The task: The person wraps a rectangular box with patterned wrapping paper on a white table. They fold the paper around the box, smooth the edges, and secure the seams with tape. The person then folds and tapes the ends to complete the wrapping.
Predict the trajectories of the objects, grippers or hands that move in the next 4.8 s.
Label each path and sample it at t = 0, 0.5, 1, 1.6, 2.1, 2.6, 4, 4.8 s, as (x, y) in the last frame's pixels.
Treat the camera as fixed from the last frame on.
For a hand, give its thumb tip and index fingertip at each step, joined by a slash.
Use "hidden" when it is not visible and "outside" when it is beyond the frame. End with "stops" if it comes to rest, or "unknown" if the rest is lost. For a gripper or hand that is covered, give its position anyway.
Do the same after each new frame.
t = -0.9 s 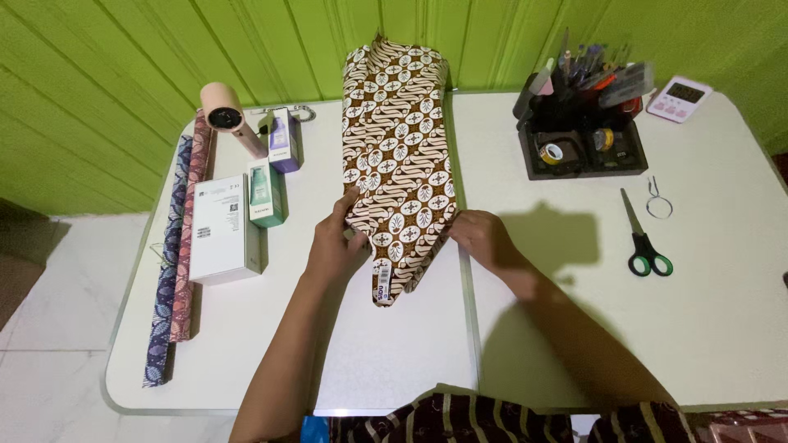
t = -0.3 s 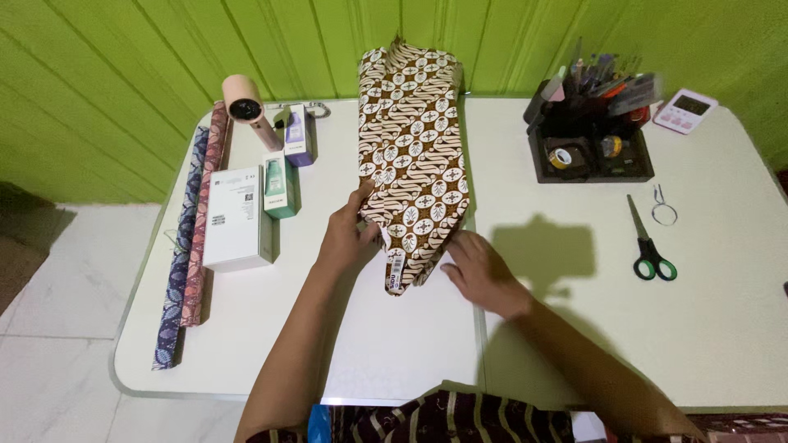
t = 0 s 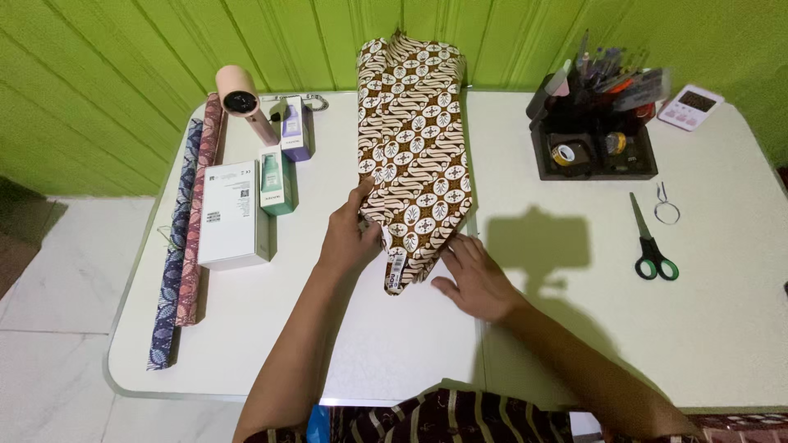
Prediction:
left hand: (374, 222)/(371, 179) (376, 221)/(371, 179) (378, 219)/(371, 178) (385, 222)/(367, 177) (386, 225)/(370, 181) (382, 223)/(363, 175) (401, 277)/(404, 269) (412, 284)/(409, 260)
right hand: (431, 280)/(438, 244) (415, 278)/(428, 255) (418, 290)/(424, 253) (424, 285)/(436, 251) (418, 304)/(421, 273) (451, 223)/(433, 201) (459, 219)/(440, 198) (430, 216)/(430, 194)

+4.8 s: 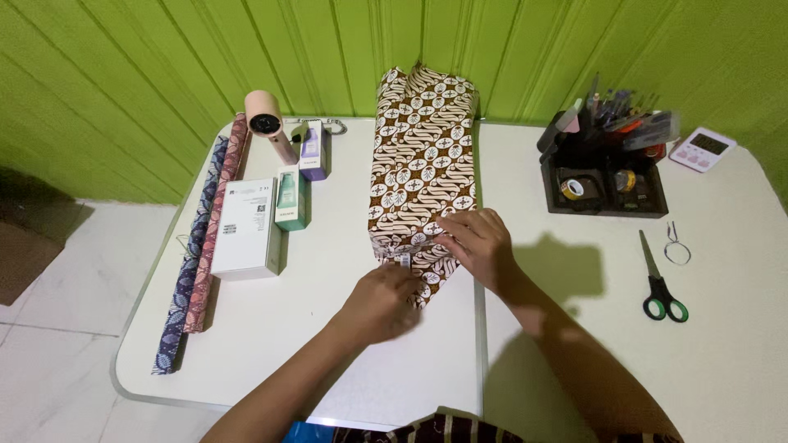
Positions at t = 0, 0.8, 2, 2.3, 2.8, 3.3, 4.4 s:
box wrapped in brown batik paper: (422, 170) (425, 167) (426, 167) (427, 164) (424, 166) (426, 185) (392, 201)
left hand: (416, 307)/(415, 283) (413, 245)/(407, 202) (417, 235)/(414, 206) (417, 238)/(417, 205) (412, 240)/(372, 189) (356, 240)/(338, 197) (345, 260)/(326, 241)
right hand: (438, 241)/(440, 220) (444, 238)/(449, 208) (429, 241)/(432, 212) (437, 258)/(458, 219) (477, 197)/(480, 174) (445, 216)/(454, 212) (413, 198)/(386, 145)

